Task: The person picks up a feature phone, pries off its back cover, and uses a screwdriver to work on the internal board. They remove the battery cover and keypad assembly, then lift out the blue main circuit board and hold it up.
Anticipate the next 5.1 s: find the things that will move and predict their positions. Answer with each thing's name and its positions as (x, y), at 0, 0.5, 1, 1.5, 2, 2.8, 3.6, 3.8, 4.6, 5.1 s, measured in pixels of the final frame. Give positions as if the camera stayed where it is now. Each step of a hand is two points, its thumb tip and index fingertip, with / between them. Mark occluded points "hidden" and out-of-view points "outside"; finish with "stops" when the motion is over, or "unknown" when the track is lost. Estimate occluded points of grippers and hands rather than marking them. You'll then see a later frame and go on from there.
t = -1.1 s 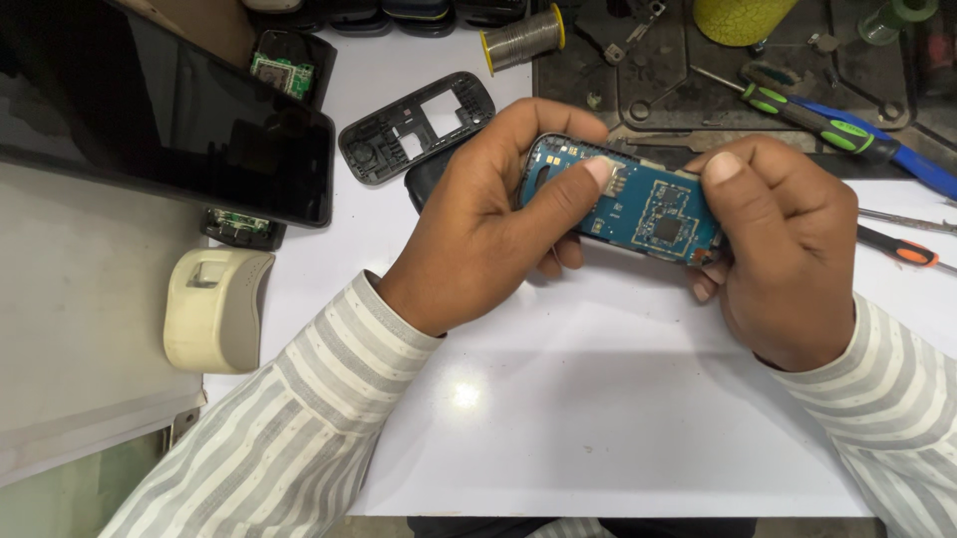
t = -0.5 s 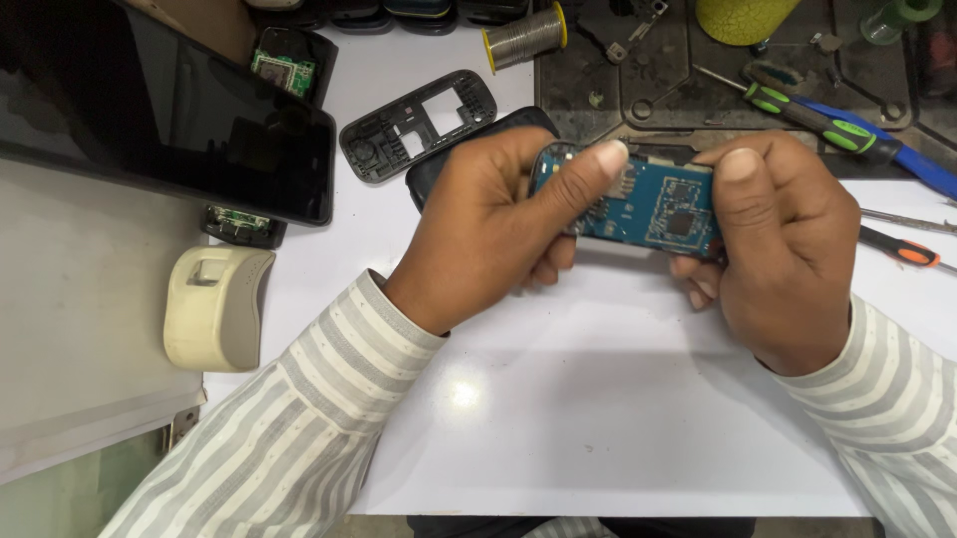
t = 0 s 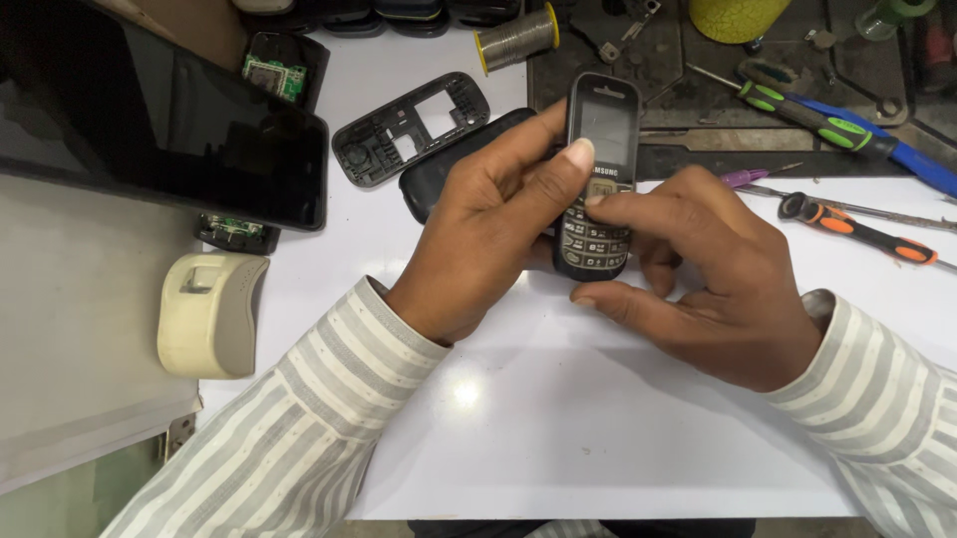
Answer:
black feature phone with exposed blue circuit board: (598, 176) (632, 220) (624, 241) (631, 245) (624, 241) (586, 206) (591, 200) (598, 198) (623, 178) (620, 184)
left hand: (571, 157)/(597, 108) (641, 293)/(674, 194) (619, 319)/(655, 211) (617, 318)/(652, 232) (620, 316)/(654, 230) (626, 240)/(608, 189) (583, 143)/(558, 132) (566, 174)/(559, 113) (582, 233)/(585, 92) (585, 231)/(586, 91)
right hand: (594, 305)/(605, 202) (627, 248)/(684, 164) (663, 190)/(677, 186) (654, 206)/(673, 196) (703, 177)/(676, 191) (736, 163)/(679, 148) (632, 249)/(642, 222) (631, 259)/(634, 176) (631, 254)/(682, 151) (632, 257)/(677, 153)

